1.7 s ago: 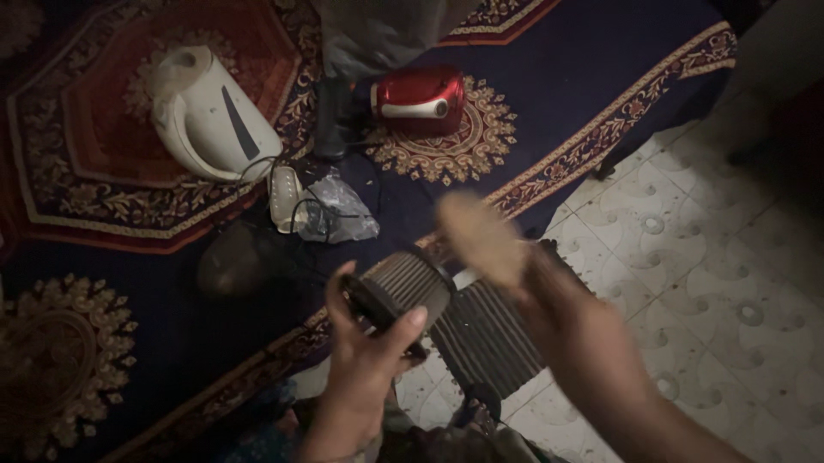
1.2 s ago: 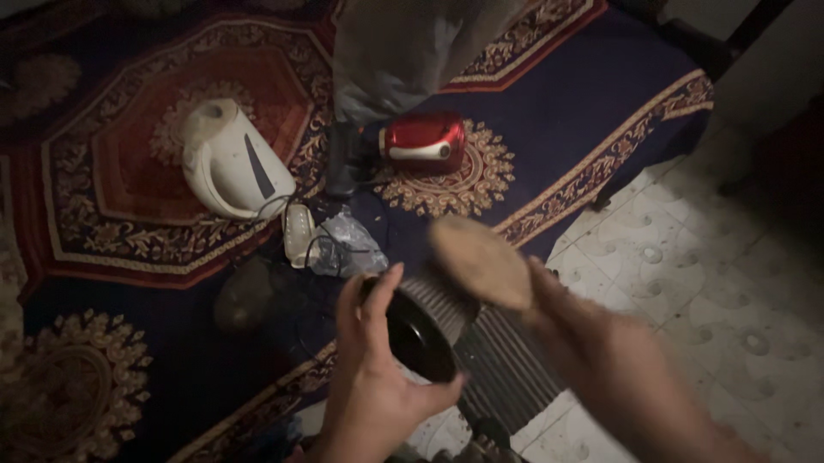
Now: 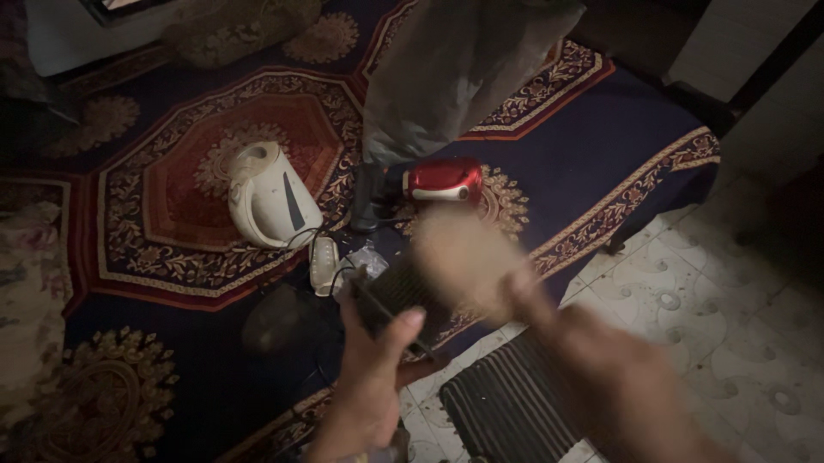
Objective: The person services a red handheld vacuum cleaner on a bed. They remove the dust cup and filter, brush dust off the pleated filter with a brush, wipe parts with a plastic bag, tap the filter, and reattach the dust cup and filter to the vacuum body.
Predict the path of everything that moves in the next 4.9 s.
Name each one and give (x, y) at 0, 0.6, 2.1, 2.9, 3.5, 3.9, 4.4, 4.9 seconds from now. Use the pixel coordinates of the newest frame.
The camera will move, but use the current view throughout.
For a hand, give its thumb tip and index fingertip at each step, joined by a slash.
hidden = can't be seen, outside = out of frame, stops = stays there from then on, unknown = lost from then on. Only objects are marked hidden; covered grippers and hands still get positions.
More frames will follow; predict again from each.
wooden brush: (471, 265) (499, 291) (516, 244) (500, 217) stops
round pleated vacuum filter: (397, 304) (441, 348) (380, 230) (448, 228) (455, 211) (399, 248) (369, 261) (350, 253)
smoky grey dust cup: (276, 322) (276, 322) hidden hidden hidden hidden (330, 357) (324, 319)
left hand: (415, 314)/(366, 271) (395, 325)/(453, 333) (352, 217)/(379, 216) (390, 235)/(396, 243) (401, 252)/(388, 239) (274, 320)/(239, 338) (306, 348)/(295, 369) (298, 306)/(303, 318)
right hand: (532, 341)/(507, 269) (551, 349)/(545, 315) (482, 260)/(494, 256) (471, 193)/(455, 223) (475, 167)/(443, 199) (423, 195)/(405, 229) (390, 228)/(378, 244) (364, 217)/(364, 229)

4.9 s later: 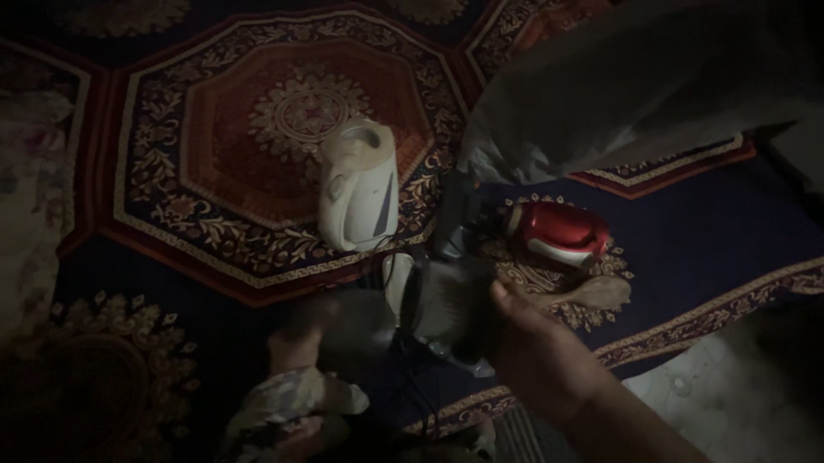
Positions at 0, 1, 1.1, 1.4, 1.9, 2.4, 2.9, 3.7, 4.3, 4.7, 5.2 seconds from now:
round pleated vacuum filter: (453, 306) (528, 253) (530, 260) (526, 262) (510, 278) (466, 246) (436, 246) (440, 265) (437, 281) (435, 277) (437, 274)
smoky grey dust cup: (354, 328) (436, 236) (446, 240) (450, 250) (445, 260) (408, 223) (383, 225) (387, 250) (386, 260) (392, 261) (392, 256)
left hand: (331, 307)/(327, 316) (384, 190)/(452, 205) (393, 196)/(456, 210) (411, 221)/(473, 229) (409, 211)/(468, 215) (358, 207)/(437, 215) (331, 212)/(390, 208) (355, 212)/(415, 230) (364, 216)/(412, 243) (372, 208)/(434, 241) (388, 204)/(440, 229)
right hand: (502, 281)/(464, 271) (486, 338)/(571, 172) (495, 356)/(568, 187) (487, 329)/(572, 188) (518, 269)/(555, 209) (499, 253)/(523, 212) (409, 297)/(438, 249) (459, 346)/(453, 312) (488, 341)/(457, 326) (480, 327)/(448, 311) (437, 352)/(444, 319)

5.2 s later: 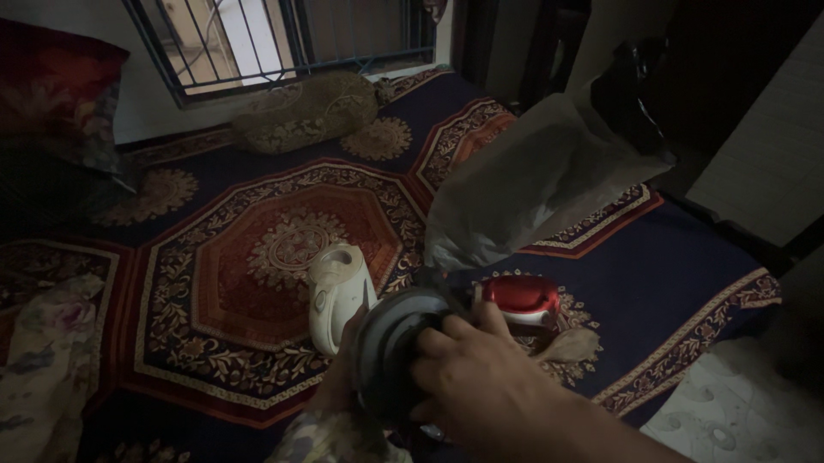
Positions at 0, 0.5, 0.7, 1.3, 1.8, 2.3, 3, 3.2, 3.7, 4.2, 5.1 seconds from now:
round pleated vacuum filter: (407, 352) (420, 281) (432, 232) hidden hidden (451, 118) (440, 95) (456, 112) (477, 202) (479, 210) (459, 96)
smoky grey dust cup: (376, 350) (387, 283) (373, 235) (433, 102) (542, 102) (384, 145) (382, 106) (399, 124) (434, 206) (432, 220) (406, 109)
left hand: (365, 306)/(413, 318) (357, 264)/(422, 276) (328, 220)/(405, 242) outside outside (314, 90)/(414, 84) (343, 50)/(415, 41) (353, 78)/(423, 65) (386, 171)/(457, 163) (398, 172)/(468, 171) (346, 86)/(432, 65)
right hand: (418, 420)/(422, 391) (413, 344)/(426, 312) (427, 304)/(445, 284) (640, 143)/(518, 115) (700, 108)/(599, 103) (478, 210)/(487, 156) (425, 154)/(460, 120) (426, 170)/(470, 140) (441, 249)/(474, 229) (465, 285)/(469, 230) (472, 188)/(481, 112)

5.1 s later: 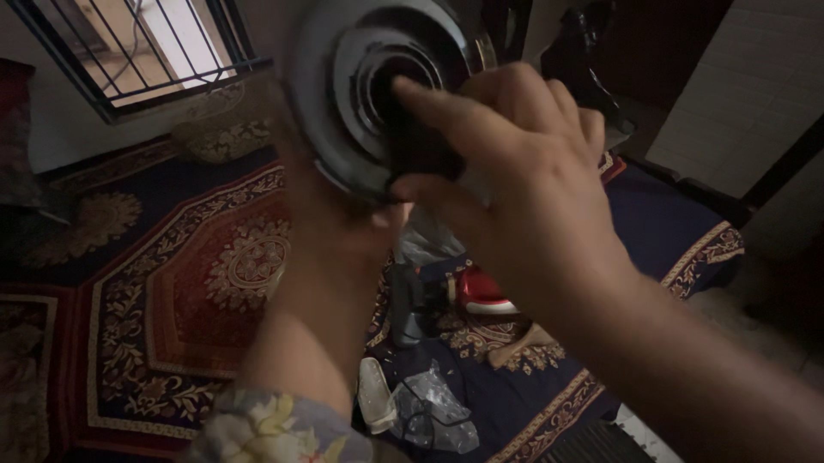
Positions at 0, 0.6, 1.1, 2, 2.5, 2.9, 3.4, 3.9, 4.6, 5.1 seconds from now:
round pleated vacuum filter: (384, 93) (408, 90) (413, 89) (403, 92) (428, 102) (447, 106) (407, 88) (405, 76) (393, 65) (393, 80)
smoky grey dust cup: (335, 109) (360, 124) (358, 115) (346, 108) (363, 114) (380, 116) (334, 137) (317, 94) (333, 96) (343, 113)
left hand: (258, 92)/(357, 56) (295, 93)/(390, 76) (292, 67)/(397, 63) (296, 58)/(394, 60) (283, 75)/(388, 57) (284, 101)/(368, 80) (236, 111)/(336, 69) (250, 58)/(373, 38) (272, 55)/(380, 73) (280, 63)/(387, 71)
right hand: (415, 194)/(411, 108) (421, 171)/(424, 127) (458, 177)/(433, 130) (392, 168)/(401, 119) (393, 156)/(409, 94) (430, 95)/(421, 131) (388, 102)/(411, 85) (433, 211)/(454, 124) (409, 191)/(429, 112) (401, 180)/(417, 122)

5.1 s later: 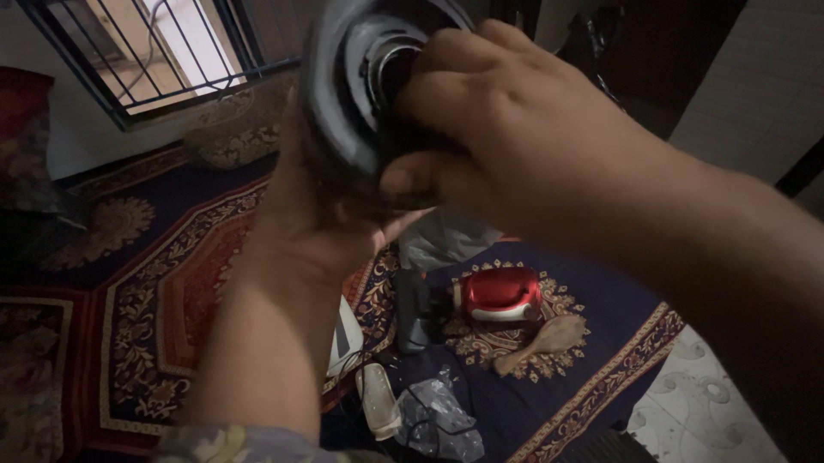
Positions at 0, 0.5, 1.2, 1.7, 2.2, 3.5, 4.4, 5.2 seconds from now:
round pleated vacuum filter: (393, 90) (406, 129) (399, 152) (412, 136) (429, 215) hidden hidden hidden
smoky grey dust cup: (345, 122) (388, 113) (393, 145) (412, 136) (423, 216) (516, 246) (554, 253) (560, 269)
red handheld vacuum body: (500, 295) (500, 295) (500, 295) (500, 295) (500, 295) (500, 295) (476, 323) (471, 335)
left hand: (282, 74)/(389, 79) (301, 95)/(409, 102) (299, 114)/(387, 123) (384, 114)/(362, 62) (391, 199)/(390, 170) (569, 257)/(519, 228) (461, 333)/(461, 347) (496, 361)/(474, 339)
right hand: (401, 190)/(417, 130) (408, 214)/(426, 164) (456, 144)/(454, 111) (482, 90)/(457, 85) (567, 138)/(461, 161) (577, 216)/(528, 235) (598, 210)/(554, 233) (610, 235)/(563, 256)

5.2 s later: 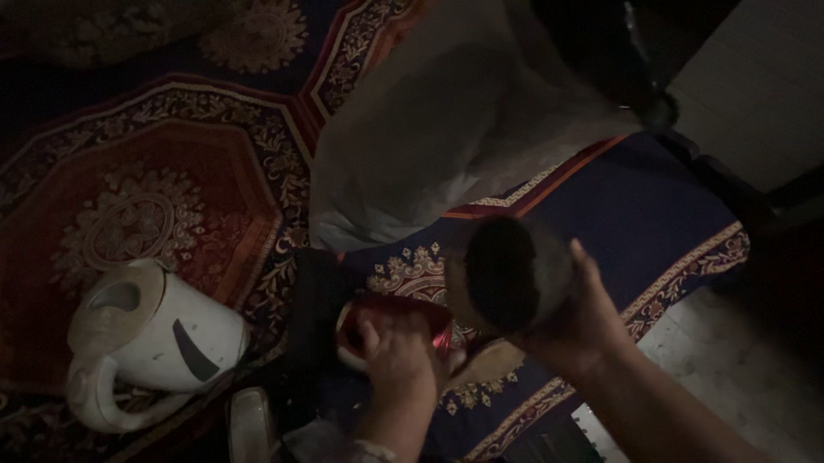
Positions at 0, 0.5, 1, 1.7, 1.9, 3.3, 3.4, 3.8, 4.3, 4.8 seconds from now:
smoky grey dust cup: (511, 274) (496, 270) (528, 222) (549, 191) (540, 196) (589, 118) (622, 83) outside hidden hidden
red handheld vacuum body: (397, 332) (397, 336) (408, 385) (428, 405) (449, 409) hidden hidden hidden hidden hidden
left hand: (426, 355)/(406, 324) (409, 309)/(375, 327) (430, 291)/(407, 287) (462, 266)/(404, 220) (442, 260)/(416, 231) (465, 251)/(374, 151) (467, 217)/(368, 106) (383, 37)/(384, 27) unknown
right hand: (582, 242)/(519, 254) (546, 227)/(521, 244) (554, 192)/(607, 199) (557, 157)/(670, 130) (560, 176)/(647, 157) (627, 202)/(617, 101) (668, 151)/(671, 76) (663, 23)/outside unknown

